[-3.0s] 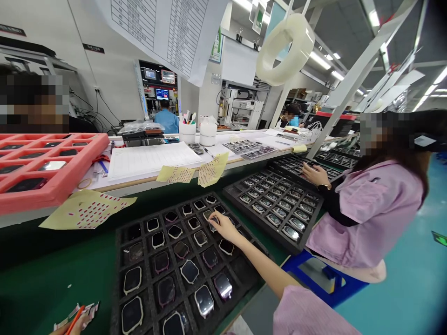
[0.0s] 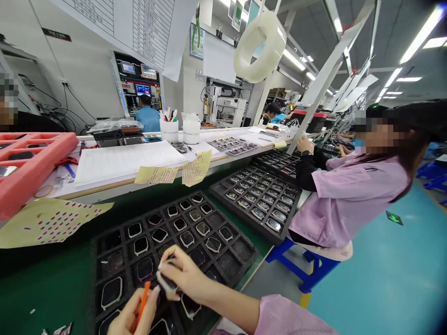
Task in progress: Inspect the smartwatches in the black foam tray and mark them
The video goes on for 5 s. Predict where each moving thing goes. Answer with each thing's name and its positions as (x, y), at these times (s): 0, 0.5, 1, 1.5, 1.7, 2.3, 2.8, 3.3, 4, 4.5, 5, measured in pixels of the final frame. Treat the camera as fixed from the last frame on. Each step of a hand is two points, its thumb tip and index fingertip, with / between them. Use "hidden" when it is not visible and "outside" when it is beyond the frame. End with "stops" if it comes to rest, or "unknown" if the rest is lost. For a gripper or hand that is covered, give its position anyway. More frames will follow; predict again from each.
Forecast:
orange stick tool: hidden hidden outside (167, 289) (169, 288) (163, 291) (162, 293) (137, 303) (154, 297) (134, 307) (71, 322)
silver smartwatch: (167, 280) (212, 218) (216, 223) stops
silver smartwatch: (226, 233) (226, 233) (225, 233) (185, 261) (166, 278) (161, 282) (164, 284) (162, 288) (224, 234) (225, 236) (227, 237)
silver smartwatch: (213, 244) (213, 244) (213, 244) (213, 244) (213, 244) (213, 244) (213, 244) (213, 244) (213, 244) (214, 249) (196, 253)
right hand: (163, 259)/(167, 257) (207, 218)/(211, 219) (223, 231)/(223, 231) (186, 251)/(186, 248) (164, 262)/(168, 262) (158, 265)/(162, 270) (155, 272)/(161, 273) (159, 268)/(160, 273) (219, 230)/(223, 231) (209, 247)/(208, 243) (192, 245)/(192, 244)

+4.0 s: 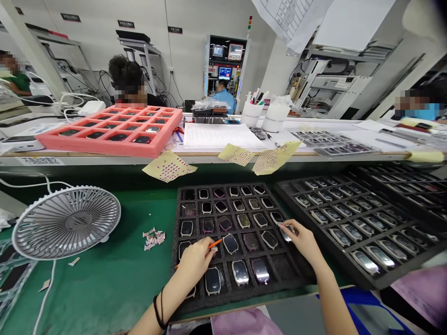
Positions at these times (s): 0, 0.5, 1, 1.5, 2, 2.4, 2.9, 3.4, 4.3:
orange stick tool: (212, 245) (199, 242) (170, 228) (224, 238) (224, 240) (219, 234) (158, 231) (173, 227) (195, 220)
silver smartwatch: (270, 239) (269, 239) (257, 232) (232, 234) (232, 236) (229, 236) (260, 228) hidden hidden
left hand: (212, 249)/(213, 249) (199, 244)/(199, 247) (172, 231)/(172, 233) (223, 240)/(222, 257) (224, 241)/(223, 260) (222, 236)/(219, 255) (173, 230)/(162, 244) unknown
right hand: (281, 225)/(283, 229) (265, 235)/(264, 231) (256, 224)/(253, 223) (228, 221)/(228, 226) (226, 222)/(223, 226) (224, 223)/(222, 224) (251, 221)/(252, 224) (253, 232)/(252, 232) (252, 235)/(250, 233)

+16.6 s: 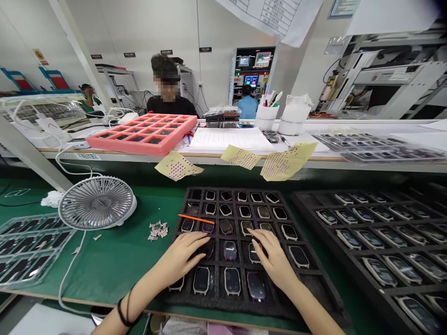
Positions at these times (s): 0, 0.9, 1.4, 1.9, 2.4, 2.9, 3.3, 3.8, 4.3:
stack of mostly silver smartwatches: (177, 282) (181, 277) (203, 282) (202, 261) (221, 265) (221, 262) (219, 259) (207, 283) (222, 275)
left hand: (202, 258)/(210, 244) (174, 288)/(189, 272) (197, 291)/(207, 281) (209, 270)/(214, 251) (219, 257)/(229, 250) (219, 251)/(234, 252) (214, 253)/(225, 248) (198, 291)/(217, 269) (220, 285)/(232, 268)
right hand: (256, 242)/(247, 231) (261, 261)/(256, 238) (263, 262)/(256, 244) (262, 266)/(253, 252) (233, 276)/(225, 265) (232, 275)/(222, 261) (226, 277)/(222, 258) (253, 271)/(248, 253) (263, 270)/(255, 257)

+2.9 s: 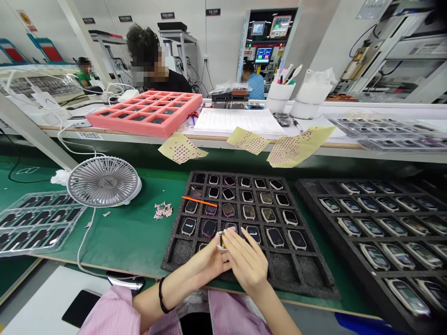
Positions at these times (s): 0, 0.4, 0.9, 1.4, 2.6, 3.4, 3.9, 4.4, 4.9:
stack of mostly silver smartwatches: (223, 241) (221, 239) (208, 258) (223, 252) hidden (257, 263) (232, 210) (232, 212) (243, 202)
left hand: (221, 231)/(236, 233) (216, 233)/(227, 229) (200, 264)/(218, 247) (221, 260)/(233, 246) (263, 272)/(271, 260) (255, 272)/(264, 255) (238, 218)/(237, 200) (237, 222)/(239, 202) (219, 191)/(222, 191)
right hand: (233, 253)/(224, 241) (227, 254)/(224, 238) (252, 250)/(249, 235) (262, 250)/(256, 238) (293, 254)/(285, 242) (253, 193)/(246, 192) (234, 207)/(227, 205) (231, 211)/(229, 206) (240, 199)/(236, 196)

